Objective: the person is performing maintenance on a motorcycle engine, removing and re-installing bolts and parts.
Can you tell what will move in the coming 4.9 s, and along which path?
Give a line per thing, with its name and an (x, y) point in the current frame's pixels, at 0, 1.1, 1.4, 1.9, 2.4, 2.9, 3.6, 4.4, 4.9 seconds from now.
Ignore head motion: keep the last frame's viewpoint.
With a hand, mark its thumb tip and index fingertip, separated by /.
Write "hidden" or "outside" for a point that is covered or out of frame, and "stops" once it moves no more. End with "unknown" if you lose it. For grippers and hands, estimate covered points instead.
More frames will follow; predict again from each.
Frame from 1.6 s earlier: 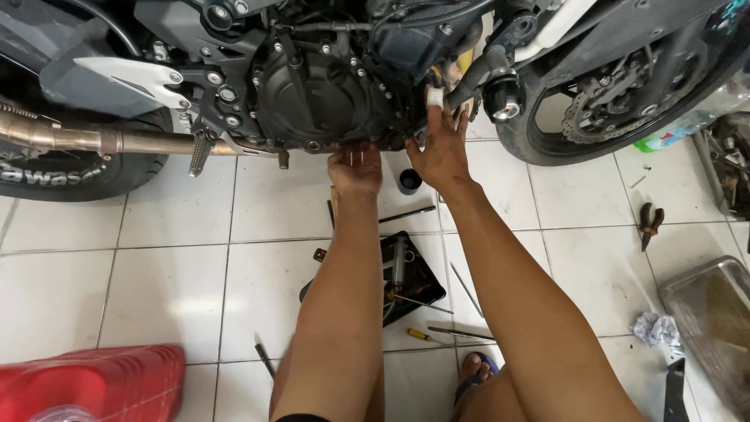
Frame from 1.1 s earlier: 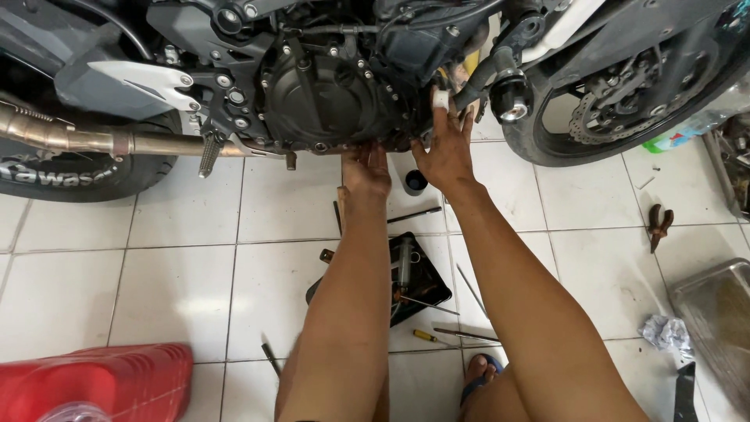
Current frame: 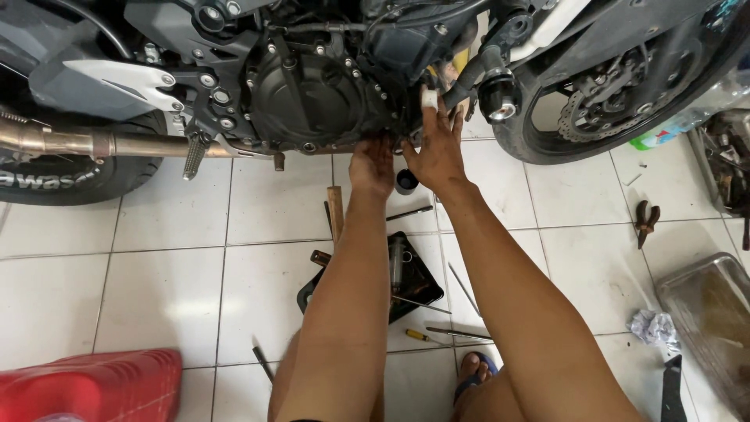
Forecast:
black T-handle socket wrench: (479, 336) (479, 336) (479, 336) (479, 336) (525, 346) (594, 294) (431, 239) (420, 171) (424, 172)
left hand: (368, 133)/(374, 129) (418, 244)/(405, 249) (451, 319)/(448, 317) (473, 346)/(474, 337) (439, 341)/(447, 332) (595, 312)/(577, 291) (399, 186)/(408, 187) (420, 176)/(418, 166) (422, 174)/(414, 164)
right hand: (402, 142)/(424, 90) (461, 260)/(457, 239) (532, 315)/(538, 316) (555, 357)/(547, 341) (549, 354)/(544, 352) (627, 323)/(632, 318) (417, 363)/(440, 321) (430, 235)/(429, 224) (436, 225)/(434, 222)

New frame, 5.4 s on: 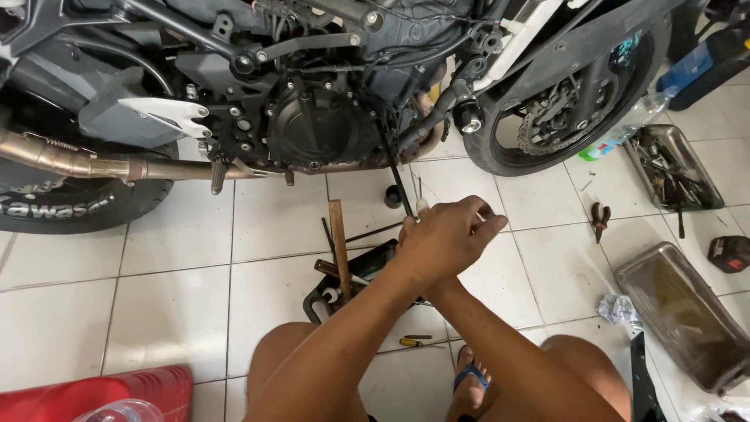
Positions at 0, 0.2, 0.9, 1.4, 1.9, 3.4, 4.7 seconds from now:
black T-handle socket wrench: (400, 188) (397, 187) (398, 187) (400, 182) (405, 186) (416, 206) (416, 207)
left hand: (497, 220)/(487, 214) (485, 207)/(473, 230) (468, 199)/(456, 235) (413, 208)/(416, 247) (402, 223)/(395, 249) (429, 254)/(420, 266) (441, 243)/(437, 257)
right hand: (412, 230)/(408, 217) (411, 231)/(407, 217) (416, 254)/(414, 241) (408, 246)/(409, 223) (420, 247)/(421, 220) (492, 221)/(486, 238) (440, 205)/(440, 188)

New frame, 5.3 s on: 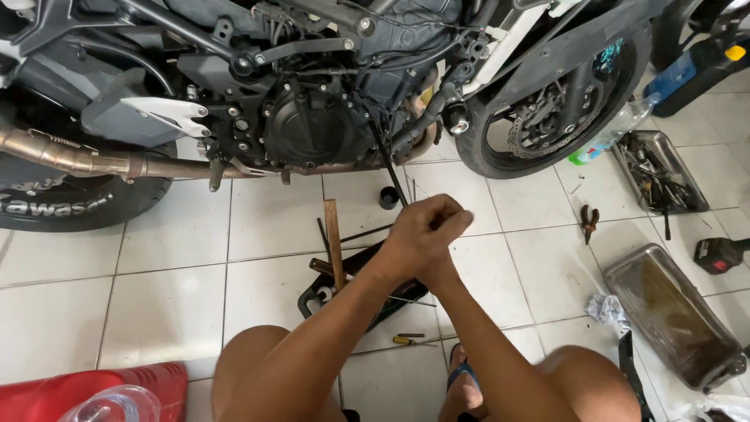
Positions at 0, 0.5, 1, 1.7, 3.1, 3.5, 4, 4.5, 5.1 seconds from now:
left hand: (458, 215)/(456, 216) (373, 216)/(395, 223) (414, 249)/(411, 249) (427, 240)/(408, 251) (391, 196)/(410, 224) (350, 231)/(370, 213) (387, 245)/(403, 245) (436, 235)/(425, 211) (425, 191)/(434, 224)
right hand: (394, 239)/(404, 222) (417, 236)/(414, 225) (424, 248)/(425, 218) (481, 190)/(474, 208) (445, 238)/(442, 248) (494, 203)/(489, 212) (386, 174)/(383, 159) (460, 168)/(428, 167) (399, 252)/(394, 247)

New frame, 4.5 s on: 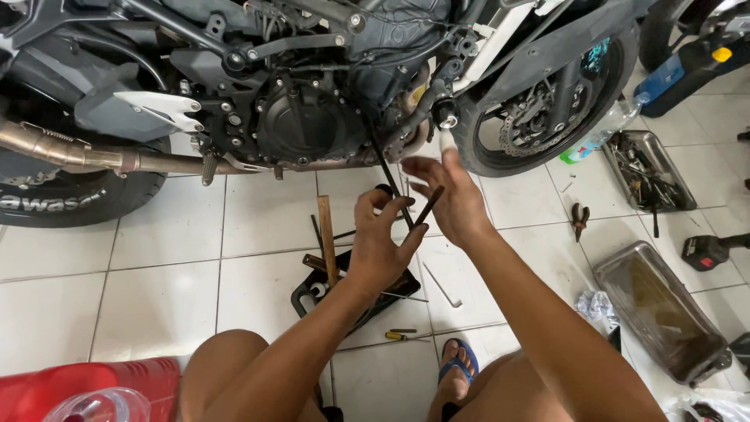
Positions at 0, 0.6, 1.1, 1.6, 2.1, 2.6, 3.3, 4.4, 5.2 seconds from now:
black T-handle socket wrench: (391, 182) (380, 185) (385, 189) (385, 187) (390, 187) (383, 190) (386, 200) (413, 172) (403, 184)
black cut-open jug tray filled with tools: (347, 279) (347, 279) (347, 279) (347, 279) (347, 279) (347, 279) (364, 285) (474, 263) (528, 267)
left hand: (420, 226)/(410, 202) (409, 182)/(418, 214) (335, 224)/(351, 216) (371, 240)/(377, 220) (399, 241)/(387, 248) (391, 242)/(390, 244) (320, 266)/(313, 268) (409, 275)/(410, 262) (350, 181)/(353, 180)
right hand: (442, 160)/(413, 160) (386, 245)/(382, 240) (386, 245)/(409, 213) (386, 241)/(417, 203) (408, 207)/(410, 207) (391, 210)/(398, 185) (382, 226)/(380, 205) (413, 209)/(402, 191) (404, 207)/(402, 197)

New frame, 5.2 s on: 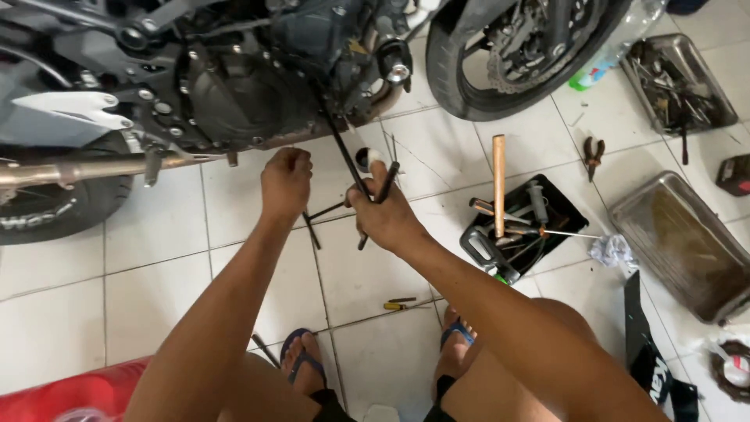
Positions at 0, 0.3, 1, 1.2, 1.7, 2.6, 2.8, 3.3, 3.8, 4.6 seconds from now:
black T-handle socket wrench: (349, 162) (333, 158) (325, 156) (325, 156) (325, 169) (324, 167) (330, 161) (325, 172) (326, 162) (304, 145)
left hand: (306, 160)/(311, 158) (364, 187)/(373, 180) (317, 190)/(324, 223) (301, 209)/(325, 222) (304, 211)/(317, 212) (353, 219)/(351, 234) (351, 217)/(353, 228) (419, 202)/(401, 165) (262, 190)/(300, 205) (310, 143)/(327, 142)
right hand: (352, 191)/(353, 177) (340, 212)/(348, 199) (342, 219)/(350, 193) (352, 222)/(350, 188) (363, 243)/(365, 202) (347, 207)/(376, 169) (335, 189)/(344, 193) (320, 211)/(324, 210) (349, 219)/(351, 193) (312, 197)/(328, 199)

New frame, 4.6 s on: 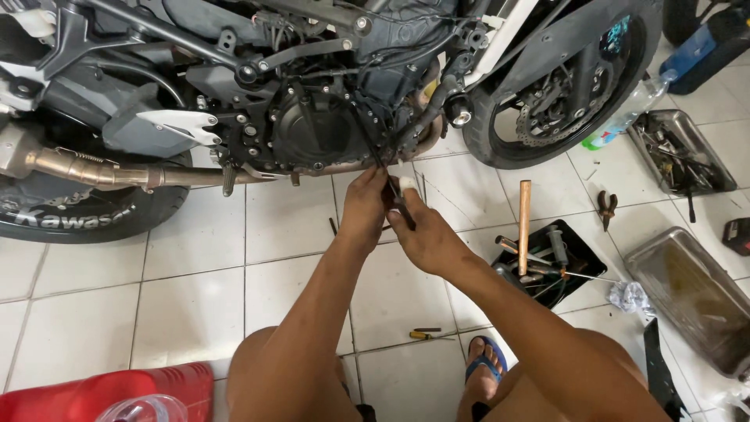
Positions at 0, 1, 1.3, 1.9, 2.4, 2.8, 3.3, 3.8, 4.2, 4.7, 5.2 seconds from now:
black T-handle socket wrench: (383, 170) (372, 177) (365, 173) (367, 173) (370, 180) (361, 173) (372, 175) (374, 171) (376, 169) (370, 171) (357, 174)
left hand: (385, 170)/(397, 170) (347, 161)/(365, 148) (387, 180)/(405, 193) (395, 179)/(399, 210) (335, 224)/(334, 228) (391, 201)/(389, 196) (386, 176)/(389, 177) (383, 175)/(388, 173) (384, 169)/(387, 172) (378, 168)/(380, 175) (366, 168)/(371, 173)
right hand: (393, 211)/(400, 216) (363, 200)/(381, 185) (358, 225)/(371, 197) (370, 232)/(375, 213) (408, 225)/(393, 204) (402, 203)/(385, 196) (415, 159)/(424, 129) (385, 189)/(388, 174) (389, 179)/(389, 172) (376, 182)/(381, 168) (362, 187)/(371, 173)

